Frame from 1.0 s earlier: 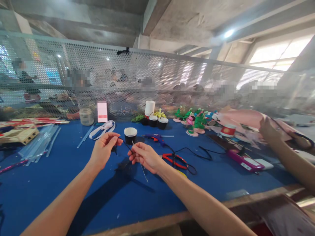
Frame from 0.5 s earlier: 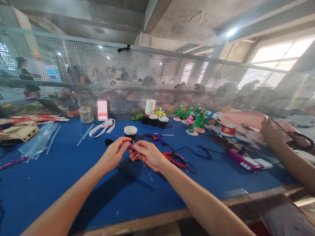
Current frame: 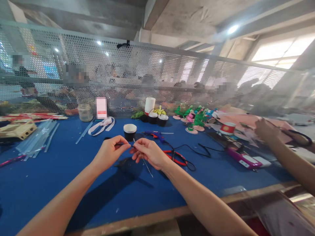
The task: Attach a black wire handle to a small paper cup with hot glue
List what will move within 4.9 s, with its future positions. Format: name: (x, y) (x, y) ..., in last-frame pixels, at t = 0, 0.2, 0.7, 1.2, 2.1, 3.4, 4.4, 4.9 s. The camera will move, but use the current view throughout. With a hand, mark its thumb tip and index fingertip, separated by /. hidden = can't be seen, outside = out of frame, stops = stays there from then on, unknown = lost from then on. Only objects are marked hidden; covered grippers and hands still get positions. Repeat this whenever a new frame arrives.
thin silver wire: (144, 161) (144, 161) (147, 157) (136, 146) (136, 147) (137, 146) (136, 149) (137, 145)
right hand: (133, 143)/(135, 146) (133, 145)/(135, 146) (134, 145)/(133, 145) (134, 147)/(134, 146) (133, 146)/(135, 150) (135, 146)/(136, 148) (135, 150)/(134, 153) (135, 144)/(137, 147)

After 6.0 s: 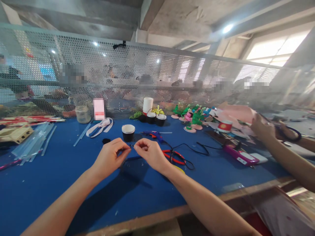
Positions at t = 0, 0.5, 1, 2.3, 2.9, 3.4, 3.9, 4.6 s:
thin silver wire: (135, 146) (133, 154) (135, 149) (135, 146) (133, 155) (134, 150) (133, 150) (132, 156)
black yarn strand: (131, 147) (128, 153) (131, 151) (131, 148) (129, 154) (131, 151) (129, 149) (129, 154)
right hand: (135, 146)/(136, 149) (132, 154)/(133, 157) (136, 151)/(135, 154) (135, 147)/(135, 150) (133, 156)/(132, 159) (136, 152)/(134, 155) (133, 150)/(133, 153) (133, 155)/(132, 159)

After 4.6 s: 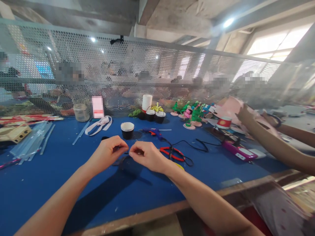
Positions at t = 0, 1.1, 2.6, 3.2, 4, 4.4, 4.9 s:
thin silver wire: (131, 153) (134, 146) (130, 154) (137, 151) (137, 164) stops
black yarn strand: (127, 151) (131, 146) (126, 154) (131, 143) stops
left hand: (127, 147)/(127, 151) (131, 148)/(129, 152) (127, 149)/(126, 152) (132, 143)/(130, 144) (131, 142)/(129, 145) stops
right hand: (132, 153)/(131, 156) (133, 146)/(133, 147) (131, 155)/(130, 158) (132, 144)/(134, 144) (129, 149)/(133, 150) stops

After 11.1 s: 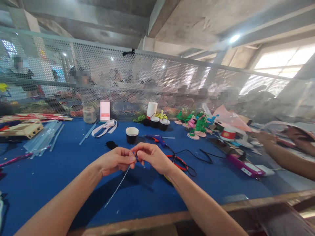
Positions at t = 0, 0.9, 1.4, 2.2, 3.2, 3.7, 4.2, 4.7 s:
thin silver wire: (123, 178) (122, 177) (128, 169) (136, 166) (129, 169) (128, 168) (128, 170) (131, 174)
black yarn strand: (135, 157) (136, 156) (134, 150) (134, 147) (136, 153) (135, 151) (135, 152) (136, 153)
left hand: (137, 159)/(132, 163) (137, 159)/(130, 162) (137, 152)/(131, 156) (134, 146)/(133, 148) (139, 154)/(134, 156) (136, 152)/(134, 156) (136, 153)/(135, 156) (141, 154)/(133, 158)
right hand: (137, 151)/(133, 153) (138, 147)/(133, 151) (138, 145)/(134, 150) (133, 151)/(135, 152) (137, 149)/(139, 151) stops

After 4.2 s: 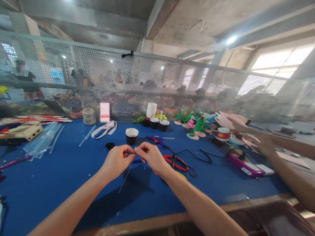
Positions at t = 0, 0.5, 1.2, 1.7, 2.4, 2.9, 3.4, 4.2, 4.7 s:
left hand: (136, 154)/(135, 156) (141, 155)/(132, 159) (139, 157)/(137, 158) (141, 157)/(136, 159) (142, 158)/(138, 161) (142, 159)/(137, 161) (141, 155)/(134, 158) (141, 155)/(135, 158) (139, 157)/(136, 159)
right hand: (134, 148)/(138, 153) (135, 149)/(136, 152) (134, 148)/(140, 154) (135, 149)/(139, 154) (134, 149)/(142, 154) (136, 147)/(141, 153) (140, 143)/(136, 149) (134, 150)/(136, 150) (136, 148)/(138, 150)

